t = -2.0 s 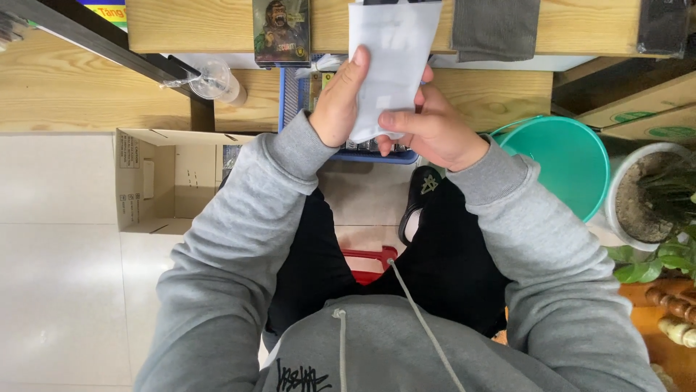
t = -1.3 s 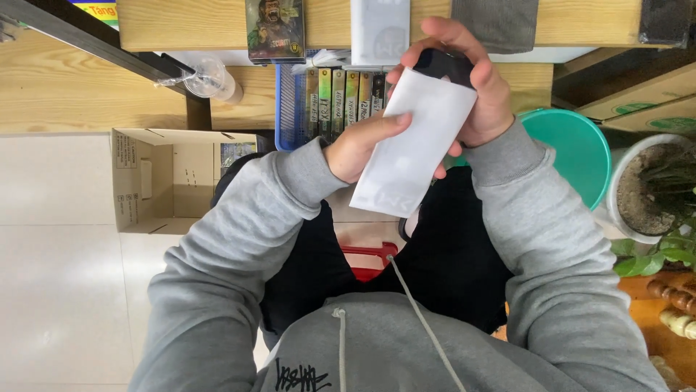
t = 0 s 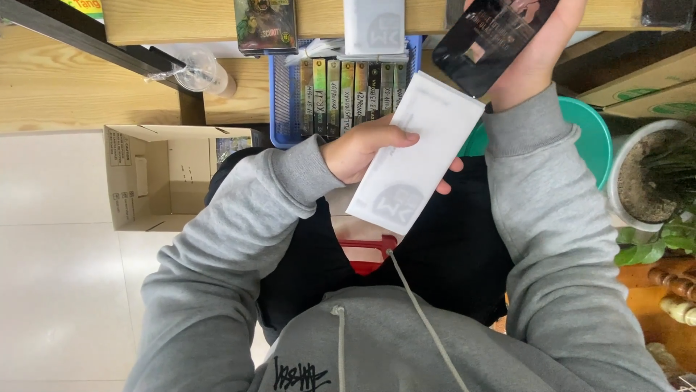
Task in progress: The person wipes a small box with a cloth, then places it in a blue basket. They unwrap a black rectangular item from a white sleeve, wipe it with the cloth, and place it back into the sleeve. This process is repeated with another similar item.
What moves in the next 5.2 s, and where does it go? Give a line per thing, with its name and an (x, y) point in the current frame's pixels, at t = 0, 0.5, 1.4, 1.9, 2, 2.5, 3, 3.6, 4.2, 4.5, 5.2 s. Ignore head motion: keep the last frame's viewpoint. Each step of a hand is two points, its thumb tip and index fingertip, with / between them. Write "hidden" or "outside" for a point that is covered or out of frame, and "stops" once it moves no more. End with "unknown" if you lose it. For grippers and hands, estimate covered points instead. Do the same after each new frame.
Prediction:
white paper sleeve: (414, 152) (373, 136) (342, 99) (330, 99) (336, 99) (352, 98) (339, 100) (360, 82) (338, 100) (356, 88) (354, 72)
black glass screen protector: (495, 33) (406, 105) (362, 73) (339, 67) (348, 67) (384, 97) (350, 71) (382, 100) (346, 69) (375, 89) (379, 92)
left hand: (412, 136)/(458, 126) (372, 68)/(440, 92) (319, 35)/(383, 37) (284, 16)/(354, 22) (300, 25)/(363, 24) (351, 57)/(406, 70) (301, 27)/(371, 35) (352, 56)/(407, 81) (294, 21)/(366, 31) (342, 45)/(397, 48) (346, 61)/(397, 68)
right hand: outside (471, 12)/(401, 29) (376, 131)/(352, 67) (350, 181)/(317, 135) (358, 165)/(327, 119) (419, 84)/(416, 7) (348, 180)/(317, 132) (416, 91)/(407, 18) (347, 177)/(316, 130) (378, 129)/(351, 68) (405, 89)/(405, 9)

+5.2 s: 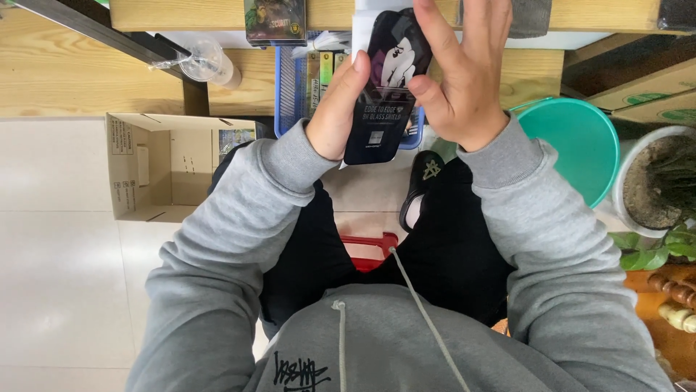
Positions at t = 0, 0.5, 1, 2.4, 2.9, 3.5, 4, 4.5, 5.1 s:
white paper sleeve: (365, 65) (351, 75) (361, 94) (328, 89) (322, 77) (353, 60) (377, 54) (385, 53) (383, 78)
black glass screen protector: (389, 87) (385, 77) (341, 48) (306, 24) (334, 37) (379, 68) (397, 67) (411, 67) (452, 63)
left hand: (358, 54)/(409, 62) (340, 39)/(405, 45) (287, 4)/(370, 3) (241, 2)/outside outside/(333, 3) (369, 57)/outside (415, 118)/(383, 4) (417, 124)/(391, 9) (381, 55)/(380, 17)
right hand: (417, 85)/(421, 2) (425, 86)/outside (397, 116)/(379, 40) (395, 145)/(367, 76) (383, 166)/(352, 109) (402, 131)/(368, 74) (433, 96)/(415, 30) (438, 75)/(422, 2) (524, 19)/(430, 30)

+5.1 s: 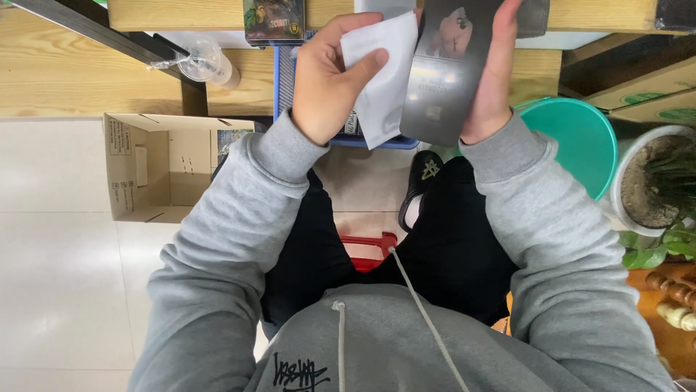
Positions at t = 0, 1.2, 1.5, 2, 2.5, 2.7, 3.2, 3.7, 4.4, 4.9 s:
white paper sleeve: (381, 78) (363, 65) (363, 64) (368, 62) (381, 72) (368, 105) (374, 64) (371, 68) (363, 95) (380, 95)
black glass screen protector: (449, 63) (450, 63) (450, 61) (443, 67) (450, 62) (461, 48) (448, 35) (426, 42) (375, 43) hidden
left hand: (379, 55)/(378, 17) (370, 38)/(367, 45) (371, 43)/(366, 47) (382, 66)/(370, 63) (384, 70)/(385, 50) (386, 62)/(387, 54) (381, 61)/(382, 54) (386, 67)/(387, 55) (378, 51)/(382, 49) (384, 56)/(390, 42)
right hand: (521, 18)/(427, 30) (519, 16)/(419, 30) (520, 13)/(419, 28) (502, 42)/(418, 36) (521, 23)/(429, 25) (546, 12)/(469, 6) outside/(487, 16) (513, 4)/outside (381, 81)/(387, 29) (398, 70)/(407, 39)

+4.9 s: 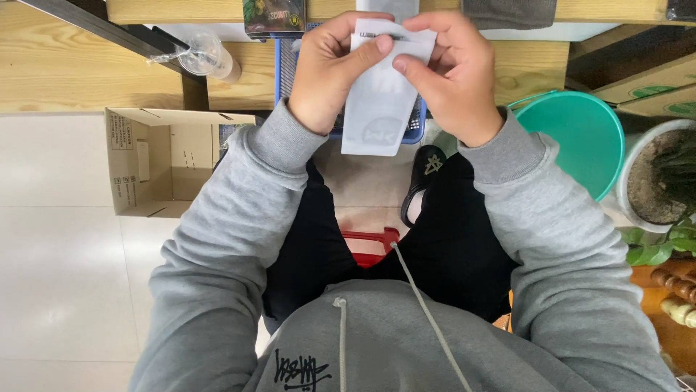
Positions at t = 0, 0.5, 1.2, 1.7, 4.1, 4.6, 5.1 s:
white paper sleeve: (383, 87) (388, 73) (375, 59) (377, 57) hidden (276, 6) (276, 6)
white paper sleeve: (387, 8) (387, 8) hidden hidden (386, 7) (378, 26) (388, 52)
left hand: (387, 46)/(394, 32) (400, 69)/(402, 50) (357, 17)/(365, 24) (355, 10)/(366, 20) unknown
right hand: (402, 62)/(412, 29) (410, 50)/(424, 33) (366, 117)/(358, 103) (364, 108)/(351, 97) (397, 14)/(413, 22) (399, 50)/(388, 44) (377, 105)/(373, 111)

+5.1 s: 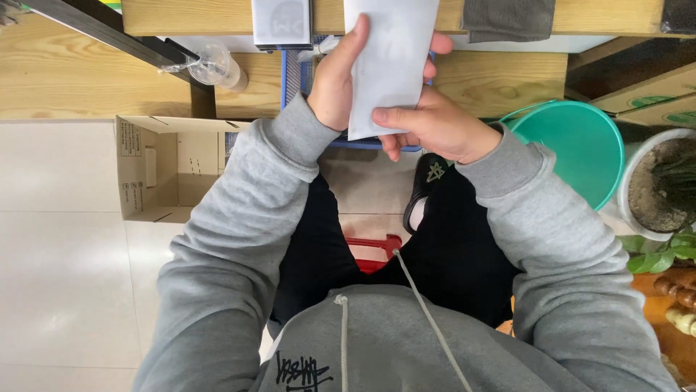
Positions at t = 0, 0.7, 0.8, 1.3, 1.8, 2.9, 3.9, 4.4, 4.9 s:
white paper sleeve: (388, 63) (400, 54) (384, 63) (422, 136) (434, 135) (445, 135) (384, 115) (365, 91) (358, 84)
black glass screen protector: hidden hidden hidden (459, 55) (483, 51) (526, 53) (420, 108) (400, 90) (392, 84)
left hand: (354, 18)/(423, 28) (371, 41)/(421, 47) (364, 32)/(413, 38) (420, 119)/(463, 117) (423, 132)/(462, 140) (424, 159)/(422, 158) (385, 66)/(448, 94) (363, 52)/(423, 60) (357, 44)/(416, 51)
right hand: (378, 114)/(374, 119) (403, 94)/(388, 63) (415, 72)/(403, 65) (500, 73)/(451, 29) (557, 40)/(472, 44) (625, 21)/(553, 19) (487, 34)/(432, 21) (436, 78)/(438, 8) (419, 89)/(416, 18)

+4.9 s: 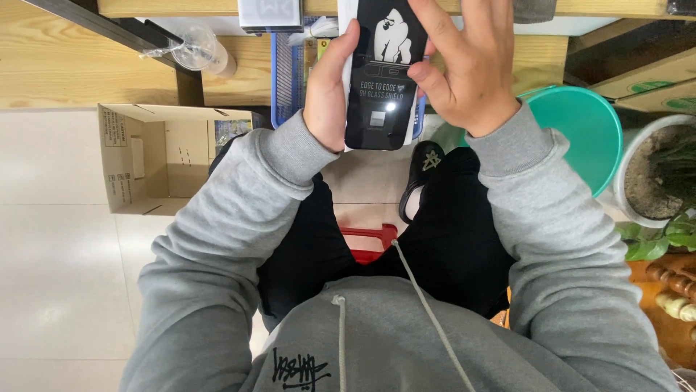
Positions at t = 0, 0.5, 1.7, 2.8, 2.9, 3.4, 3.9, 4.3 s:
white paper sleeve: (350, 68) (311, 49) hidden hidden hidden (367, 25) (366, 26) (337, 22)
black glass screen protector: (386, 68) (350, 49) (362, 56) (365, 55) (348, 47) (385, 76) (390, 80) (382, 70)
left hand: (349, 23)/(412, 31) (301, 1)/(371, 2) (315, 7)/(386, 27) (317, 9)/(385, 21) outside/(369, 9) (356, 34)/(406, 39) (356, 45)/(408, 58) (339, 36)/(404, 37)
right hand: (416, 72)/outside (357, 163)/(326, 104) (381, 134)/(362, 65) (372, 144)/(350, 76) (348, 171)/(319, 116) (391, 110)/(366, 41) (411, 82)/(412, 2) (415, 73)/outside

